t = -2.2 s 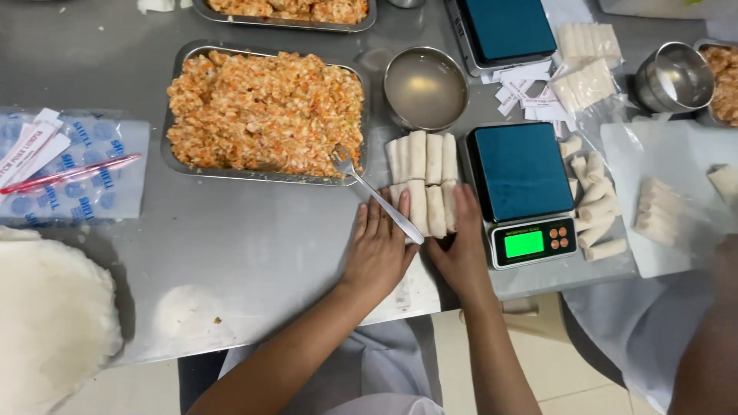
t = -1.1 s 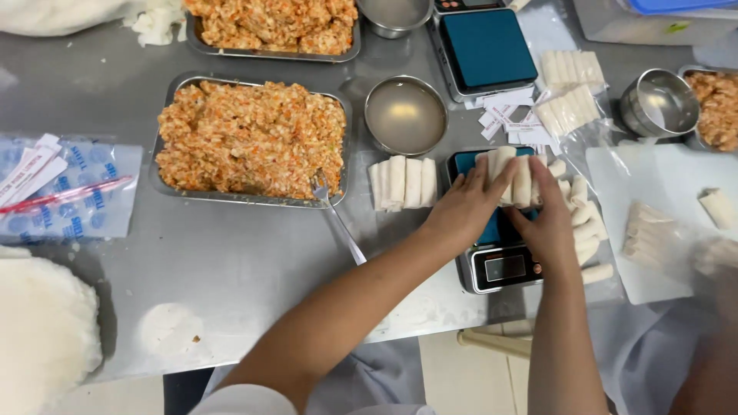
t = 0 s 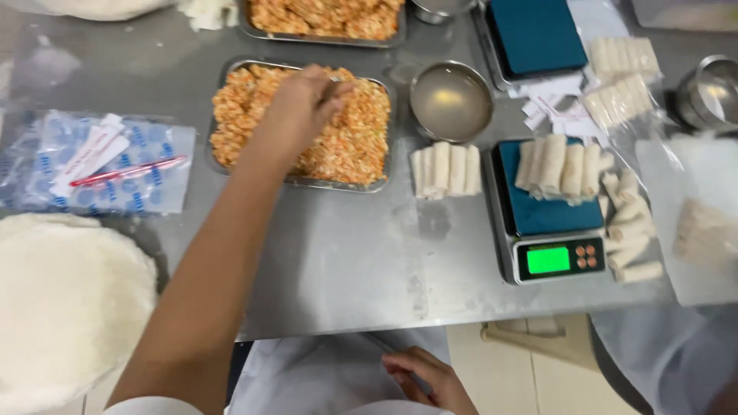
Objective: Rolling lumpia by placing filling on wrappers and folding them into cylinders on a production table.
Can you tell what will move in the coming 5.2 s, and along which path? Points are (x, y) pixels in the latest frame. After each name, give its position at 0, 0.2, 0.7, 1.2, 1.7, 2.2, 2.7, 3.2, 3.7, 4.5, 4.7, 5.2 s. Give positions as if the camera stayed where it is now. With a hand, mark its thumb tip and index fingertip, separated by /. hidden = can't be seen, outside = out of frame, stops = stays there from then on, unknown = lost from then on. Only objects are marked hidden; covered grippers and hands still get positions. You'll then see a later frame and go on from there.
metal fork: (343, 83) (330, 98) stops
small stack of lumpia wrappers: (72, 305) (72, 305) (72, 305) (72, 305) (72, 305) (71, 288) (290, 289) (291, 275) (292, 267) (295, 272) (306, 276) (307, 271)
left hand: (340, 102)/(328, 86) (310, 123)/(274, 39) (229, 312)/(226, 291) (224, 169)/(233, 152) (115, 319)/(113, 315) (128, 349)/(127, 315) (306, 298)/(317, 300) (81, 311)/(54, 298) (314, 316)/(326, 313) (324, 284)/(326, 266) (301, 275)/(298, 254) (286, 271)/(279, 256)
right hand: (395, 370)/(380, 354) (403, 355)/(390, 343) (417, 307)/(414, 310) (366, 306)/(358, 303) (366, 306)/(359, 304) (348, 334)/(336, 331) (341, 308)/(360, 258) (353, 264)/(352, 256) (330, 322)/(342, 286) (338, 274)/(341, 274) (351, 275)/(350, 276) (342, 276)/(348, 252)

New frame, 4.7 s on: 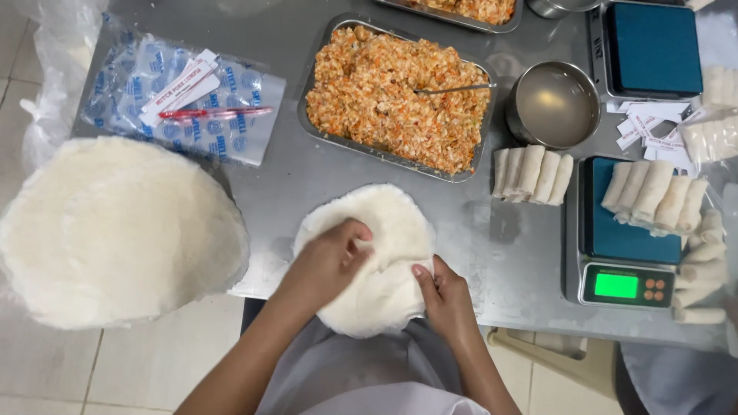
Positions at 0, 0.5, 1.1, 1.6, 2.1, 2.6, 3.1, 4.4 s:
small stack of lumpia wrappers: (367, 258) (367, 254) (365, 261) (374, 277) (380, 279) (402, 281) (405, 285) (448, 276)
left hand: (376, 259)/(372, 237) (355, 251)/(349, 235) (383, 257)/(370, 232) (396, 257)/(374, 231) (374, 249)/(356, 223) (359, 221)/(351, 230) (402, 227)/(366, 241) (396, 249)/(405, 240)
right hand: (417, 267)/(412, 268) (411, 267)/(417, 243) (411, 238)/(414, 229) (413, 259)/(406, 245) (424, 259)/(419, 238) (451, 263)/(450, 244) (448, 270)/(444, 250) (487, 277)/(504, 258)

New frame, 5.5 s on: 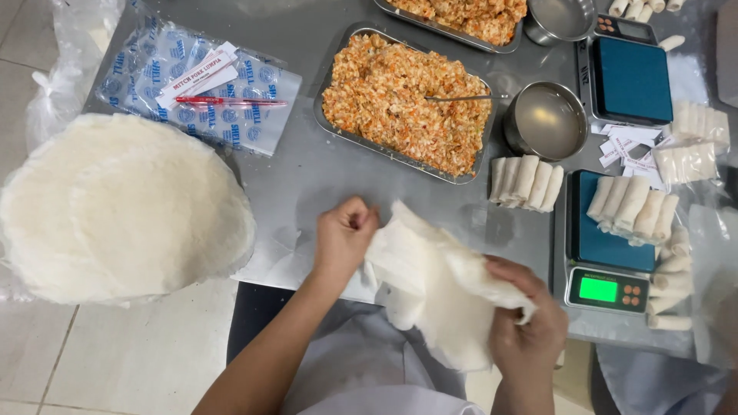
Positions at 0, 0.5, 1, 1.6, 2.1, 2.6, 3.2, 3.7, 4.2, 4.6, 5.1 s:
metal fork: (466, 98) (466, 98) (466, 98) (466, 98) (466, 98) (440, 96) (480, 95) (480, 147) (409, 259) (414, 252) (470, 173)
small stack of lumpia wrappers: (452, 288) (465, 280) (499, 268) (539, 251) (366, 158) (171, 191) stops
single lumpia wrapper: (386, 263) (397, 289) (402, 259) (397, 271) (280, 302) (425, 279) (370, 236) (327, 179) (366, 237) stops
left hand: (377, 211)/(354, 230) (432, 232)/(394, 212) (395, 227)/(369, 246) (362, 241)/(346, 266) (269, 291)/(245, 328) (385, 239)/(401, 228) (360, 285)/(355, 279) (349, 237)/(356, 217) (346, 301)/(342, 276) (333, 219)/(337, 203) (341, 181)/(334, 173)
right hand: (512, 303)/(493, 270) (518, 276)/(512, 264) (563, 261)/(571, 252) (614, 257)/(659, 250) (465, 142)/(446, 115) (444, 93)/(441, 72) (524, 130)/(506, 121) (516, 190)/(492, 166) (451, 286)/(430, 262) (459, 288)/(440, 262) (497, 219)/(484, 201)

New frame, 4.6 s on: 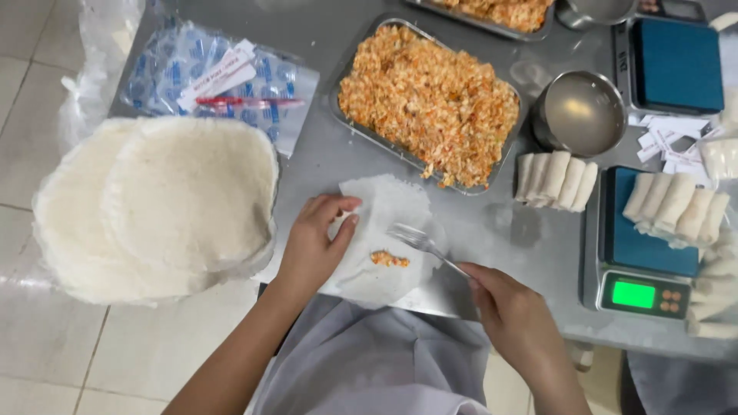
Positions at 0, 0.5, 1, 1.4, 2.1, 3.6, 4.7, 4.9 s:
metal fork: (436, 254) (497, 172) (502, 184) (472, 221) (462, 174) (424, 270) (509, 205) (509, 205)
left hand: (353, 219)/(358, 203) (361, 178)/(354, 170) (349, 120)/(340, 116) (351, 123)/(338, 115) (348, 122)/(338, 114) (383, 289)/(379, 292) (381, 270)/(380, 263) (355, 252)/(356, 249)
right hand: (483, 291)/(463, 263) (525, 220)/(511, 201) (531, 231)/(513, 202) (517, 244)/(496, 227) (493, 204)/(476, 182) (474, 295)/(451, 277) (394, 272)/(387, 264) (395, 261)/(390, 257)

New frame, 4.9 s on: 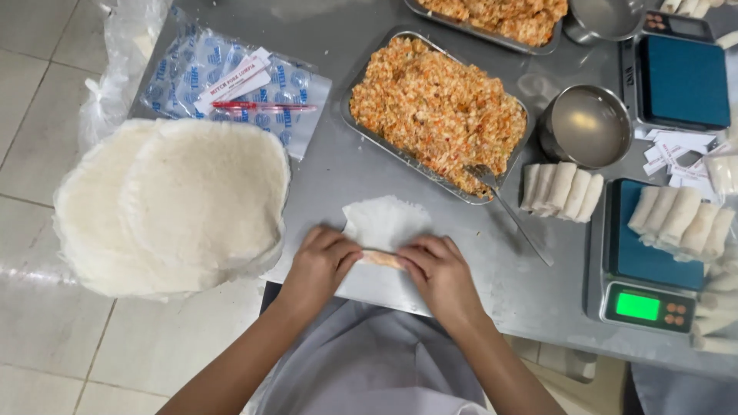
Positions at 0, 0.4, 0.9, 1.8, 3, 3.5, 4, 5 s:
single lumpia wrapper: (384, 239) (393, 234) (403, 229) (398, 264) (398, 251) (402, 242) (441, 281) (680, 201)
lumpia roll: hidden hidden hidden hidden hidden hidden (710, 209) outside
left hand: (361, 255)/(361, 252) (371, 257)/(382, 254) (385, 267)/(413, 236) (387, 299)/(399, 284) (399, 257)/(395, 244) (388, 240)/(393, 236) (440, 288)/(444, 270) (686, 234)/(694, 171)
right hand: (399, 266)/(395, 261) (378, 262)/(379, 221) (413, 267)/(416, 255) (415, 320)/(404, 248) (393, 268)/(395, 249) (416, 250)/(410, 239) (455, 284)/(440, 264) (707, 263)/outside

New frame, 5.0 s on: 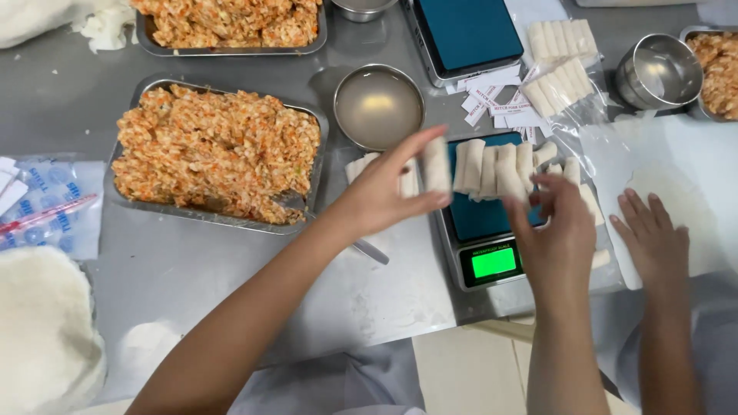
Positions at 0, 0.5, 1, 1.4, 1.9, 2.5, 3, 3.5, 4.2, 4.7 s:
single lumpia wrapper: (436, 167) (475, 174) (493, 138) (508, 106) (178, 288) (108, 324) stops
lumpia roll: (511, 179) (632, 231) (574, 212) (531, 159) (508, 164) hidden hidden hidden hidden hidden
left hand: (446, 201)/(442, 130) (474, 209)/(485, 138) (517, 196)/(547, 134) (534, 135)/(504, 56) (196, 304)/(169, 246) (123, 339)/(77, 291) (316, 268)/(310, 255) (168, 359)/(185, 333) (217, 335)/(225, 330) (255, 263)/(271, 238)
right hand: (511, 205)/(535, 184) (637, 242)/(611, 219) (613, 217)/(601, 205) (697, 216)/(651, 186) (627, 245)/(632, 220) (463, 338)/(455, 325) (395, 351)/(387, 341) (414, 329)/(408, 319) (409, 336)/(401, 325) (470, 316)/(475, 300)

